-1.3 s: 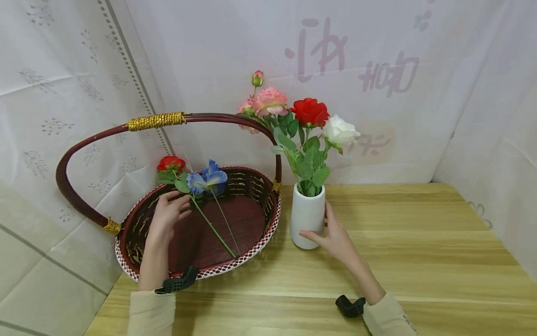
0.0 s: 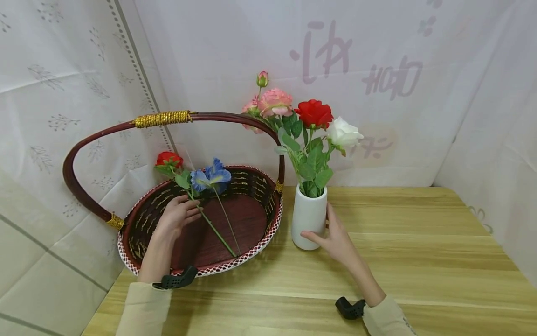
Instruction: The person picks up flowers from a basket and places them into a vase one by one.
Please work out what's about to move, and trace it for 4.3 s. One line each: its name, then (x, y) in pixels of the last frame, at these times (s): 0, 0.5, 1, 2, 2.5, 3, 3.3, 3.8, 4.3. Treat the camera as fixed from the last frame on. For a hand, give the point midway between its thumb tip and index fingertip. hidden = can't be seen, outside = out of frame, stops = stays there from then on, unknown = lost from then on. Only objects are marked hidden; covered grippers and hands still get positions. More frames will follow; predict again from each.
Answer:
red rose with leafy stem: (185, 184) (181, 180) (179, 173) (174, 168) (178, 168) (181, 168) (186, 168) (195, 169) (201, 171)
left hand: (181, 199) (180, 194) (178, 183) (175, 176) (181, 175) (185, 176) (192, 174) (202, 177) (210, 179)

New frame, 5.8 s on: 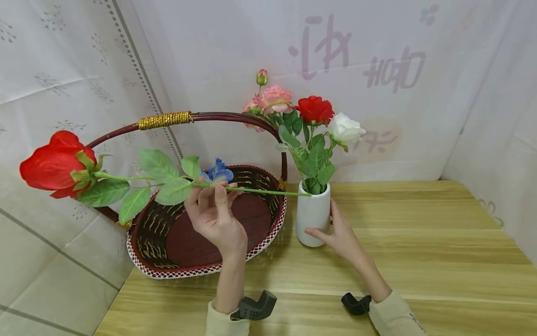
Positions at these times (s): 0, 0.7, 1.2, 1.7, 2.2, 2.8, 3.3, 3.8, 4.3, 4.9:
red rose with leafy stem: (172, 182) (192, 170) (216, 156) (235, 150) (254, 143) (268, 146) (279, 147) (286, 147) stops
left hand: (204, 184) (224, 173) (240, 168) (258, 166) (268, 160) (277, 163) (287, 166) (293, 171) stops

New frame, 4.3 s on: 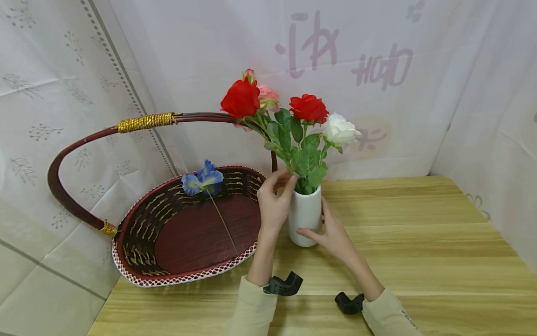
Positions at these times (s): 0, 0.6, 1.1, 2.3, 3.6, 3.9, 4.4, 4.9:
left hand: (288, 174) (286, 174) (287, 174) (289, 178) (280, 182) (269, 183) (247, 183) (227, 185)

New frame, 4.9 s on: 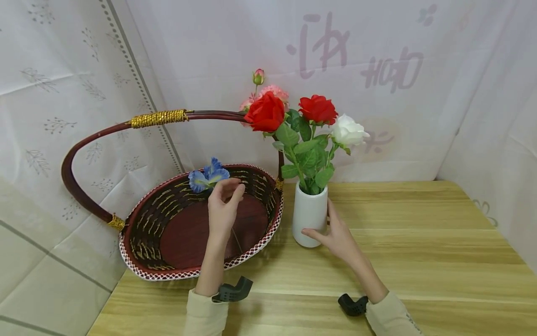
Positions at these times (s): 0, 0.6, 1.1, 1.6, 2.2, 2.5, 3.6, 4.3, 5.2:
blue iris with thin stem: (210, 183) (210, 183) (210, 183) (210, 183) (210, 183) (212, 185) (213, 183) (207, 168) (189, 150)
left hand: (234, 183) (216, 184) (204, 182) (200, 176) (201, 179) (203, 186) (216, 197) (212, 182) (200, 161)

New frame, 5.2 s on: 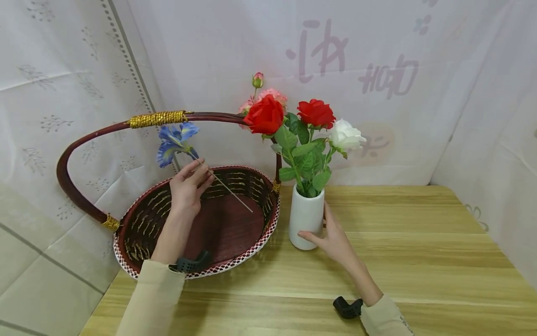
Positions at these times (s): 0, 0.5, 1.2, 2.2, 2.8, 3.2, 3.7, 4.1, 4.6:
blue iris with thin stem: (189, 151) (181, 155) (180, 167) (189, 169) (180, 170) (175, 171) (181, 170) (185, 172) (197, 172)
left hand: (197, 162) (190, 162) (192, 172) (204, 179) (202, 180) (200, 183) (210, 183) (218, 181) (228, 179)

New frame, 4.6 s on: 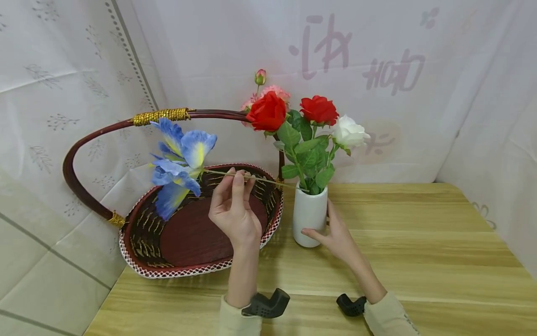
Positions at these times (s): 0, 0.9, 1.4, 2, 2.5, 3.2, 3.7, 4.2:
blue iris with thin stem: (200, 170) (242, 164) (250, 165) (251, 166) (265, 167) (270, 169) (279, 171) (281, 171)
left hand: (231, 176) (265, 174) (271, 175) (273, 175) (282, 178) (288, 179) (292, 183) (293, 186)

